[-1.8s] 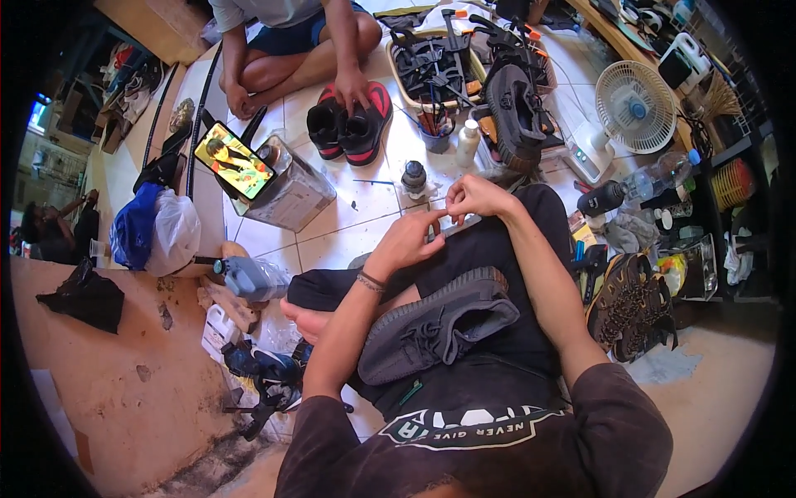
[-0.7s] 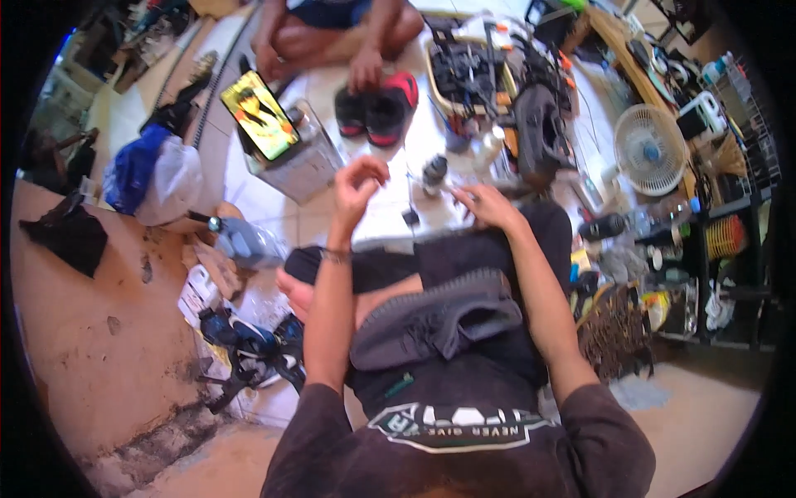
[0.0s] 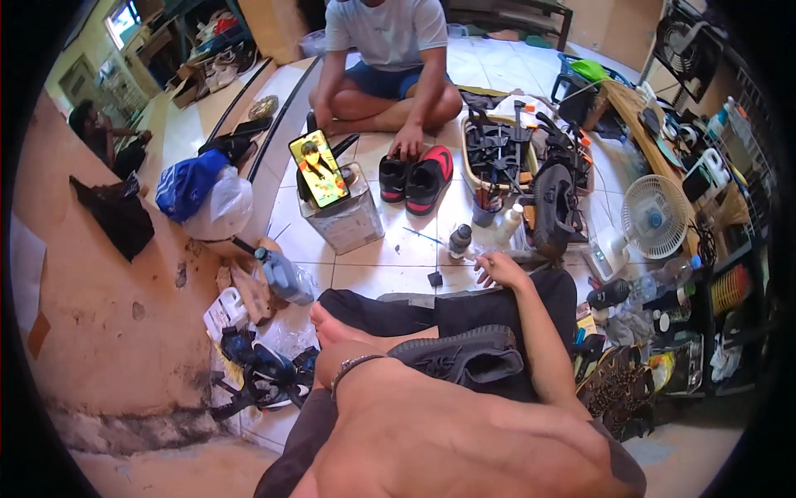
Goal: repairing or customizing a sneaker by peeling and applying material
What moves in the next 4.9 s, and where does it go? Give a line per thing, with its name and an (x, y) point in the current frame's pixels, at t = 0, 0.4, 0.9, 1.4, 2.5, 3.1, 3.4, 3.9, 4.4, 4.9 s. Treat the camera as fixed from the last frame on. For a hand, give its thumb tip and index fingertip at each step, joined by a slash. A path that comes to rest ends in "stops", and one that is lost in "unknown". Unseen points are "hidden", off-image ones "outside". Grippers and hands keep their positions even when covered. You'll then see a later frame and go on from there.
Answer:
thin brown cigarette-like stick: (484, 263) (488, 253) (489, 252) (499, 268) (497, 274) (498, 273) (498, 275) (494, 275) stops
left hand: (371, 419)/(471, 371) (423, 217)/(436, 186) (445, 242)/(439, 217) (448, 248)/(442, 223) (446, 293)/(446, 279) (460, 296)/(447, 292) (450, 295)/(447, 290) (449, 307)/(449, 299) (454, 299)/(449, 293) (455, 295)/(450, 295)
right hand: (485, 259)/(485, 271) (478, 260)/(490, 239) (475, 270)/(489, 236) (486, 277)/(497, 261) (487, 281)/(493, 274) (485, 281)/(491, 273) (483, 283)/(487, 273) stops

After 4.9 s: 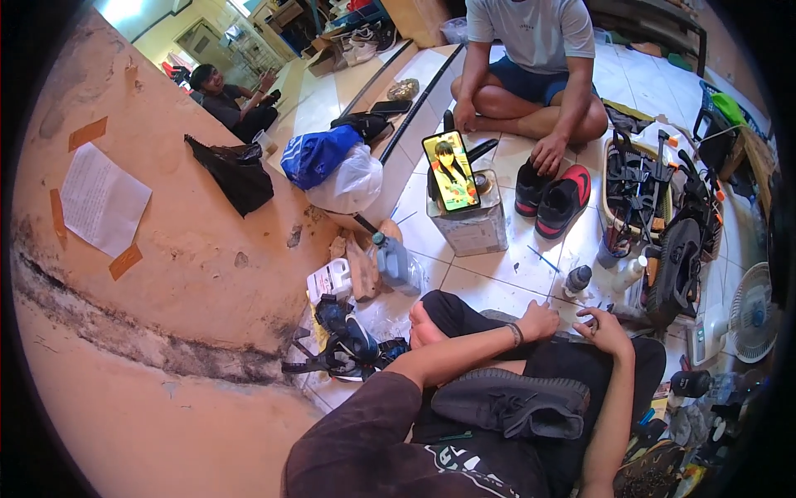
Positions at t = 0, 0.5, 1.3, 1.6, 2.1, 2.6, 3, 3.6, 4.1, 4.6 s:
left hand: (552, 326)/(548, 324) (564, 328)/(549, 325) (550, 328)/(543, 323) (549, 329)/(544, 324) (549, 326)/(548, 316) (552, 277)/(538, 286) (555, 275)/(537, 287) (564, 281)/(541, 292) (564, 289)/(541, 291) (564, 298)/(544, 296)

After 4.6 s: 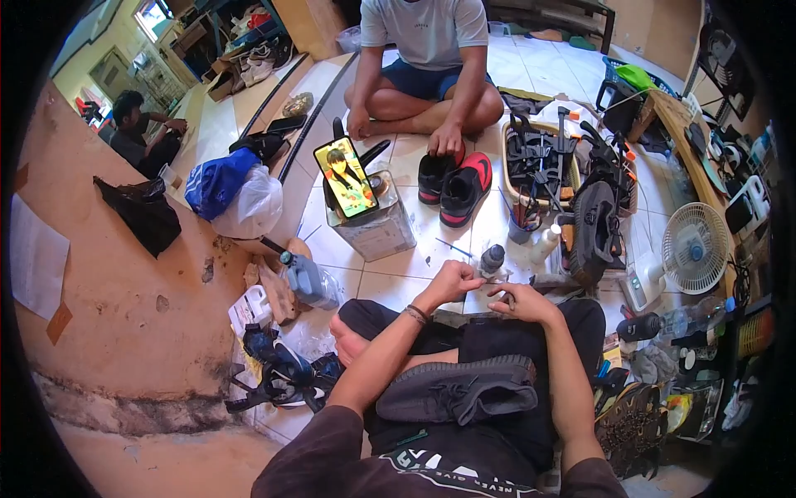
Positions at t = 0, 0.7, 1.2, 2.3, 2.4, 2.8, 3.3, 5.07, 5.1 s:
thin brown cigarette-like stick: (507, 299) (507, 301) (505, 301) (506, 302) (507, 300) (528, 298) (522, 308) (514, 313) (514, 313)
left hand: (482, 281)/(461, 284) (483, 270)/(459, 281) (481, 268)/(462, 281) (479, 282)/(473, 281) (479, 284)/(475, 282) (483, 291)/(481, 291) (490, 295)/(493, 297) (477, 291)/(487, 301) (477, 291)/(487, 302)

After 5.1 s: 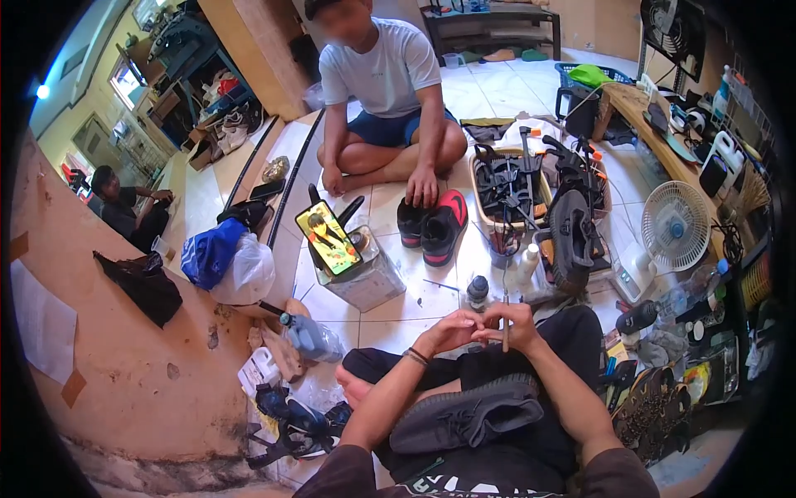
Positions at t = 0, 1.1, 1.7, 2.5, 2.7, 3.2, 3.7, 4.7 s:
left hand: (467, 322)/(479, 329) (466, 323)/(479, 329) (465, 322)/(479, 328) (467, 324)/(480, 326) (467, 324)/(481, 325) (469, 325)/(479, 328) (469, 324)/(480, 327) (469, 325)/(487, 314)
right hand: (478, 333)/(483, 320) (475, 336)/(482, 322) (476, 335)/(487, 322) (477, 332)/(484, 317) (479, 330)/(485, 316) (478, 331)/(486, 318) (477, 331)/(487, 318) (487, 317)/(488, 306)

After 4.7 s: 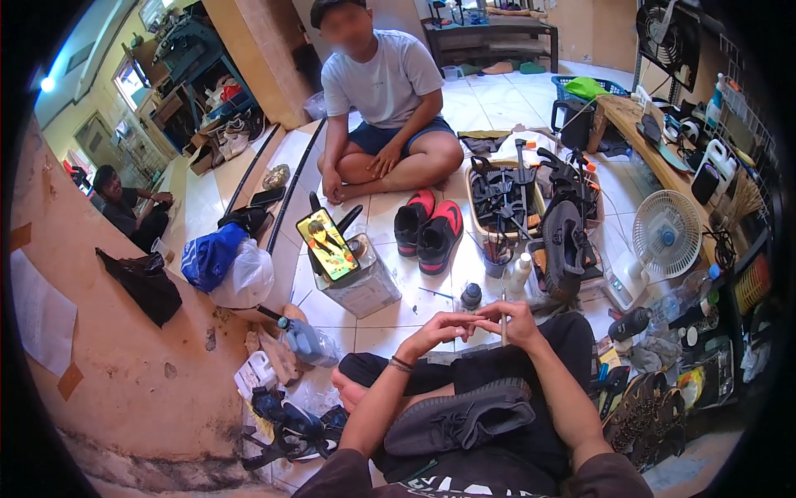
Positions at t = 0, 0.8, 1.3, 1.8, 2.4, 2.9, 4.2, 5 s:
thin brown cigarette-like stick: (504, 330) (478, 340) (472, 344) (468, 349) (462, 356) (457, 358) (471, 348) (472, 345)
left hand: (463, 331)/(480, 321) (463, 376)/(454, 334) (463, 382)/(449, 347) (459, 385)/(444, 348) (455, 389)/(447, 369) (456, 385)/(449, 365) (380, 354)/(374, 355) (374, 392)/(349, 367)
right hand: (480, 324)/(481, 313) (461, 340)/(462, 329) (459, 346)/(458, 337) (455, 351)/(455, 343) (452, 370)/(456, 363) (449, 369)/(451, 363) (459, 359)/(468, 354) (461, 356)/(467, 352)

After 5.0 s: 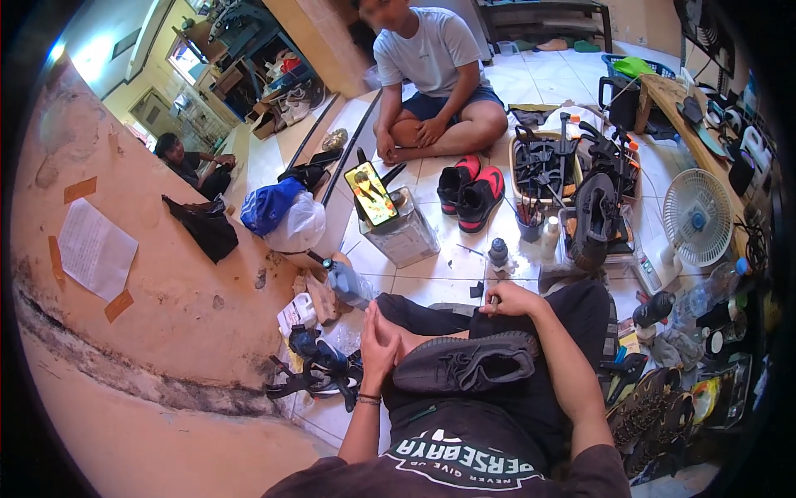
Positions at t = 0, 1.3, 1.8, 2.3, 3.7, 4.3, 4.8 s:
thin brown cigarette-like stick: (494, 303) (494, 301) (497, 300) (494, 306) (455, 335) (454, 342) (450, 337)
left hand: (397, 333)/(377, 307) (378, 304)/(367, 290) (376, 304)/(375, 300) (375, 304)/(375, 300) (360, 313)/(361, 313) (363, 312)/(363, 311) (364, 304)/(362, 303)
right hand: (481, 311)/(490, 309) (480, 311)/(489, 308) (483, 310)/(492, 307) (480, 317)/(482, 308) (450, 347)/(443, 340) (451, 352)/(436, 342) (450, 349)/(436, 337)

